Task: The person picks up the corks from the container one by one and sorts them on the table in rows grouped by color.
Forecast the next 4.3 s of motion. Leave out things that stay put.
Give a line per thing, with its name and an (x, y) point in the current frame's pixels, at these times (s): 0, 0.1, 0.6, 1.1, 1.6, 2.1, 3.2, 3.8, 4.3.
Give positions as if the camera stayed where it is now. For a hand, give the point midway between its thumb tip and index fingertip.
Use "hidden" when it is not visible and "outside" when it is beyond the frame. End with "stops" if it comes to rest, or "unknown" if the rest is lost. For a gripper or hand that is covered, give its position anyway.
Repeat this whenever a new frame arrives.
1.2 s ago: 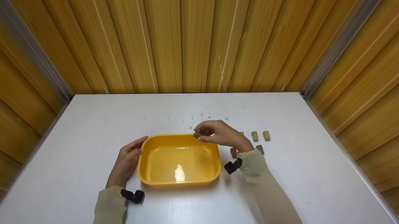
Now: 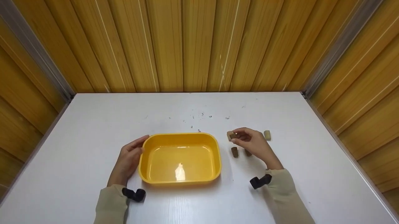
dark brown cork: (233, 136) (237, 137) (251, 139) (265, 141) (277, 146) (273, 147) (272, 148) stops
right hand: (236, 139) (239, 139) (254, 142) (269, 143) (280, 146) (276, 148) stops

